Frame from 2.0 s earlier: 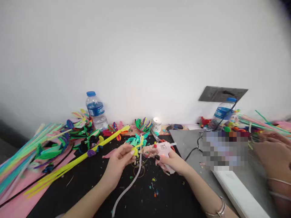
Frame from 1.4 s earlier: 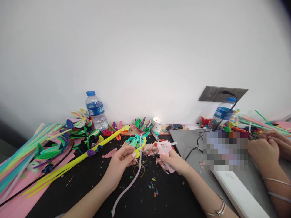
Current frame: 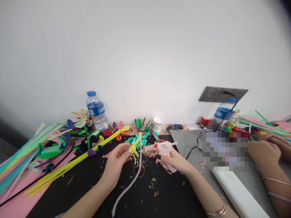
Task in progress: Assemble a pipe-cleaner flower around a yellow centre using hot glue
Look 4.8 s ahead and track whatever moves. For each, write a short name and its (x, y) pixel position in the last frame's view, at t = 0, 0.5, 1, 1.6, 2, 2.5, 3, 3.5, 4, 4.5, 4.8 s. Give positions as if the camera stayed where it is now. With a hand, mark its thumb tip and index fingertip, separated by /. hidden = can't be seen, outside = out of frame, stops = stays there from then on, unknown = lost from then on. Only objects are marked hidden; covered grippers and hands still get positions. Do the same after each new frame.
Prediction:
pink hot glue gun: (163, 149) (170, 136) (179, 137) stops
coiled yellow pipe cleaner: (134, 147) (134, 147) (135, 150) (142, 159) (142, 159) (141, 158) (139, 156) stops
left hand: (132, 149)/(131, 145) (133, 149)/(131, 145) (134, 150)/(132, 147) (141, 158)/(140, 156) (142, 159)/(141, 157) (140, 157)/(140, 155) (139, 155)/(137, 153) stops
right hand: (158, 157)/(159, 158) (172, 143)/(173, 138) (181, 143)/(185, 142) (153, 158)/(154, 152) (153, 153)/(154, 159) (152, 155)/(155, 162) (150, 156)/(155, 164) (149, 159)/(153, 167) (147, 162)/(150, 169) (146, 163)/(148, 170) (145, 164)/(143, 170)

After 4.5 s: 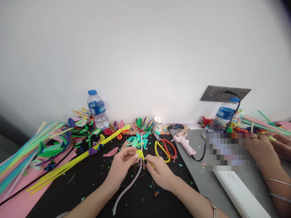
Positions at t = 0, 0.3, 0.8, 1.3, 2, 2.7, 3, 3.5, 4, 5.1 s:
coiled yellow pipe cleaner: (140, 154) (140, 155) (140, 155) (141, 155) (142, 155) (143, 158) (143, 157) (144, 157) (145, 156) (146, 155)
left hand: (140, 154)/(138, 151) (139, 154)/(138, 151) (139, 155)/(137, 152) (141, 156)/(138, 151) (141, 158)/(139, 152) (141, 160)/(140, 153) (140, 159)/(140, 152) (141, 160)/(142, 152) (141, 159)/(142, 151) (137, 153)/(140, 147)
right hand: (147, 162)/(149, 170) (146, 163)/(144, 169) (145, 164)/(142, 170) (146, 163)/(146, 170) (146, 159)/(148, 170) (142, 162)/(145, 166) (144, 161)/(144, 165) (144, 159)/(146, 161) (145, 158)/(147, 160) (146, 157)/(149, 159)

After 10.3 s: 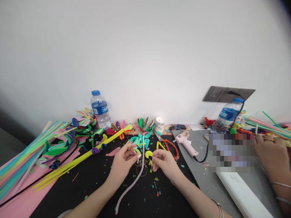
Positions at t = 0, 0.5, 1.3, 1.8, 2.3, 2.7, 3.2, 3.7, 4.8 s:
left hand: (140, 154)/(136, 147) (135, 150)/(136, 144) (138, 152)/(135, 143) (138, 154)/(135, 143) (138, 154)/(136, 144) (138, 154)/(136, 144) (139, 154)/(136, 145) (140, 154)/(136, 145) (135, 148)/(136, 145)

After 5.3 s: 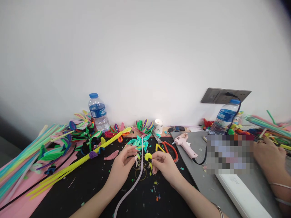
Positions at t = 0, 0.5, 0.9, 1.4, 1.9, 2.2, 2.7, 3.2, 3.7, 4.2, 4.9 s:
coiled yellow pipe cleaner: (148, 157) (148, 157) (148, 158) (145, 164) (144, 166) (144, 165) (141, 161) (141, 161) (141, 162) (143, 162) (144, 164)
left hand: (136, 156)/(136, 148) (139, 157)/(137, 150) (141, 159)/(140, 152) (144, 166)/(146, 159) (144, 167)/(147, 167) (144, 167)/(145, 167) (142, 161)/(141, 158) (142, 160)/(141, 156) (143, 162)/(142, 159) (145, 163)/(140, 159) (146, 165)/(143, 161)
right hand: (149, 160)/(151, 162) (149, 159)/(151, 162) (148, 160)/(151, 162) (145, 167)/(147, 168) (146, 169)/(147, 171) (146, 169)/(147, 171) (149, 167)/(146, 167) (148, 167)/(146, 167) (149, 168)/(147, 168) (150, 161)/(149, 162) (149, 161)/(150, 163)

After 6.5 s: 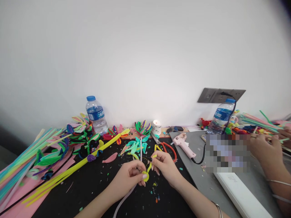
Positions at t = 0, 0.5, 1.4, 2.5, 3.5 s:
pink hot glue gun: (181, 140) (181, 140) (166, 144) (163, 152) (163, 152)
coiled yellow pipe cleaner: (146, 175) (138, 160) (137, 159) (138, 160) (136, 158)
left hand: (148, 176)/(146, 173) (139, 160)/(137, 158) (138, 159)/(135, 157) (139, 160)/(136, 157) (137, 157)/(135, 156)
right hand: (149, 158)/(152, 163) (182, 146)/(188, 143) (163, 150)/(162, 151) (160, 158)/(159, 162) (160, 160)/(160, 164)

